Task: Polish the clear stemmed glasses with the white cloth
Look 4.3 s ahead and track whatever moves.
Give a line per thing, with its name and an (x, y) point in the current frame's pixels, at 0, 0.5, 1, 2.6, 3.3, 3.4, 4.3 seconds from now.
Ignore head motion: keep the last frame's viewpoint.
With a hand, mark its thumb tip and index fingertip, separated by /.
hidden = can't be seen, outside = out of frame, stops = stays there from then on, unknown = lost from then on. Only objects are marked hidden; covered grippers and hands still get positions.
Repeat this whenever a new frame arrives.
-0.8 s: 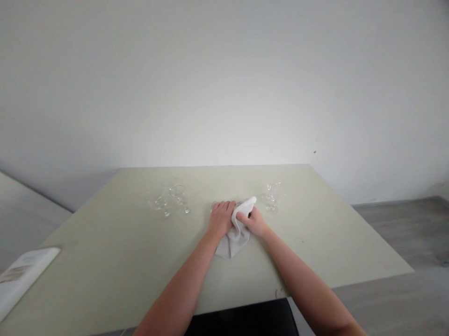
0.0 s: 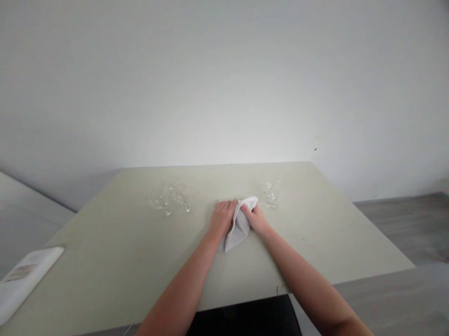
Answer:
clear stemmed glass: (232, 209) (228, 208) (232, 209) (226, 197) (231, 199) (228, 202) (227, 201)
left hand: (234, 210)/(236, 203) (233, 212)/(233, 207) (231, 212)/(232, 208) (234, 203)/(230, 195) (234, 204)/(233, 198) (233, 203)/(232, 198) (228, 201)/(225, 192)
right hand: (240, 208)/(239, 208) (236, 215)/(237, 214) (236, 217)/(237, 215) (252, 202)/(239, 209) (237, 213)/(240, 209) (237, 214)/(240, 211) (246, 204)/(243, 204)

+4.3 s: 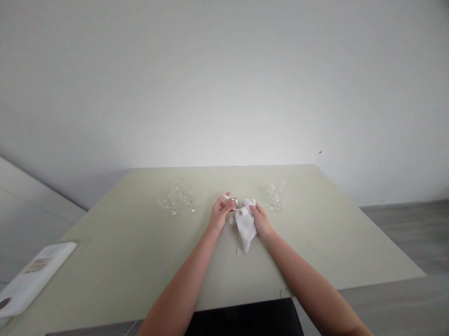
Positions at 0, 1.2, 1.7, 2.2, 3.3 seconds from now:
white cloth: (244, 225) (236, 228) (242, 236) (248, 244) (246, 210)
clear stemmed glass: (231, 203) (279, 201) (281, 210) stops
left hand: (231, 202)/(229, 194) (284, 212)/(275, 191) (290, 217)/(281, 199) (264, 210)/(256, 197) (246, 218)/(253, 209)
right hand: (249, 206)/(247, 206) (245, 201)/(249, 192) unknown

